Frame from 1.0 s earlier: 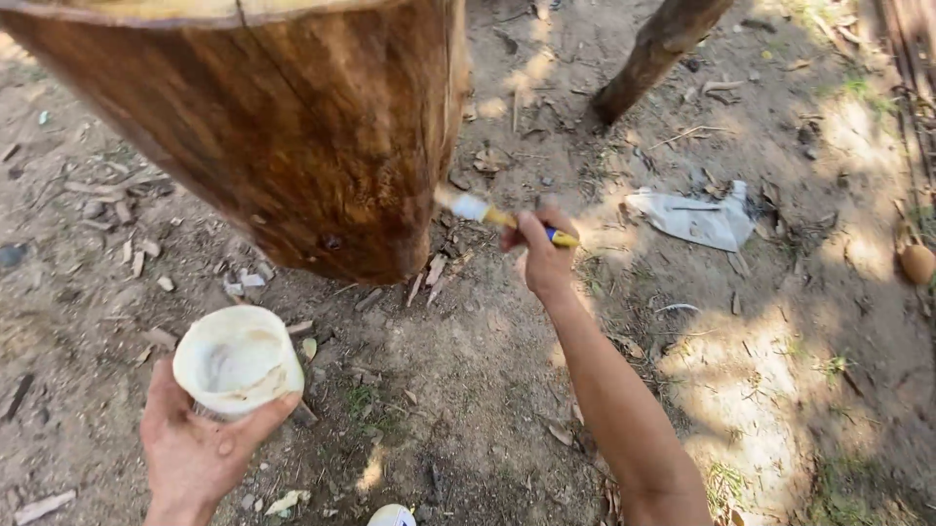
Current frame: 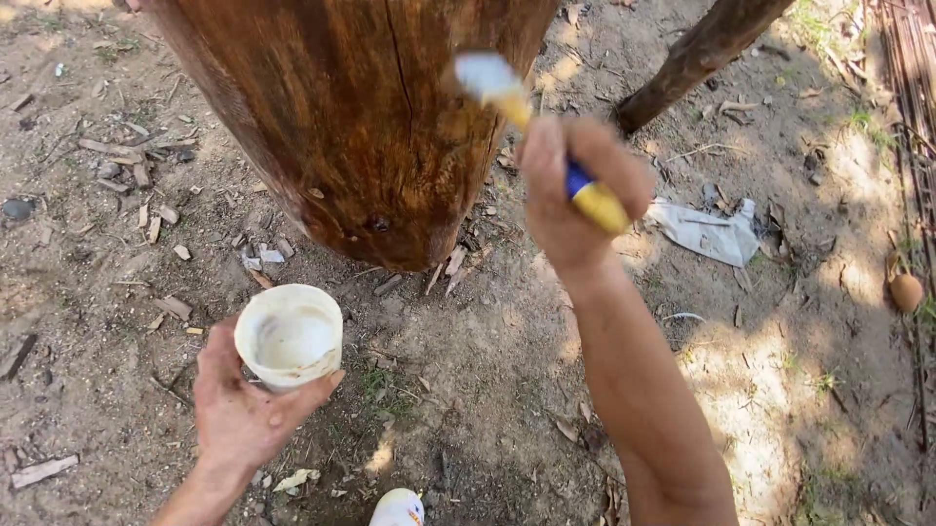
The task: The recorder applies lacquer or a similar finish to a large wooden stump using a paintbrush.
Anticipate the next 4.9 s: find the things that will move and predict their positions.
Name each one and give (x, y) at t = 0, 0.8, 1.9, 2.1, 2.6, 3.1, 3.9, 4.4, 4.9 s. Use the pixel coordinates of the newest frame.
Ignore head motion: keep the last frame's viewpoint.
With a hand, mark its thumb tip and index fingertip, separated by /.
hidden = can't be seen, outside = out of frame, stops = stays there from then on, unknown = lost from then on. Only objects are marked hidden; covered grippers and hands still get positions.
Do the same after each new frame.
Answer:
white plastic cup: (290, 339) (310, 308) (266, 290) (280, 289) (288, 282) (436, 313) (420, 265) (341, 360) (345, 356)
yellow and blue paintbrush: (529, 129) (475, 182) (523, 169) (462, 289) (445, 254) (504, 320) (617, 99) (573, 154) (491, 237)
left hand: (333, 380)/(265, 317) (348, 357)/(288, 288) (312, 336)/(254, 270) (323, 334)/(263, 268) (334, 332)/(277, 264) (435, 346)/(410, 280) (465, 288)/(400, 257) (388, 370)/(311, 349) (390, 372)/(320, 346)
right hand: (538, 156)/(532, 183) (496, 199)/(506, 217) (546, 206)/(550, 198) (472, 290)/(463, 285) (457, 276)/(449, 273) (500, 331)/(499, 321) (635, 109)/(621, 123) (590, 158)/(579, 167) (503, 236)/(500, 237)

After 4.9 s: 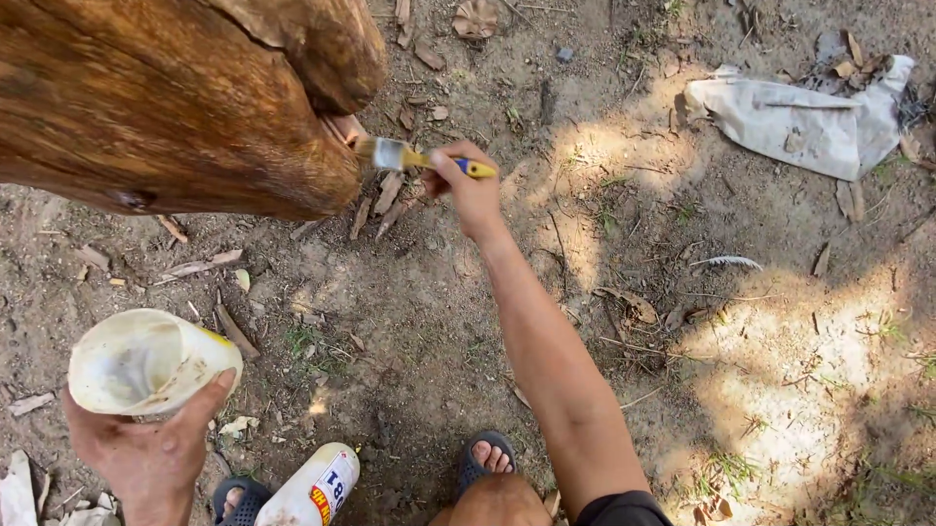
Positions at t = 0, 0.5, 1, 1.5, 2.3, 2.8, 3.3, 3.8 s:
white plastic cup: (149, 364) (165, 376) (156, 386) (157, 343) (110, 343) (123, 319) (175, 299) (180, 298)
yellow and blue paintbrush: (417, 159) (422, 179) (413, 208) (368, 168) (360, 220) (310, 211) (367, 199) (332, 201)
left hand: (221, 376)/(118, 351) (229, 381)/(128, 354) (223, 388)/(118, 369) (224, 365)/(125, 344) (179, 366)/(82, 333) (188, 340)/(82, 318) (224, 331)/(136, 303) (233, 325)/(138, 295)
right hand: (434, 156)/(431, 157) (444, 173)/(441, 173) (438, 227)/(434, 224) (419, 218)/(414, 207) (362, 250)/(368, 247) (323, 257)/(317, 239) (370, 232)/(351, 237) (352, 240)/(337, 242)

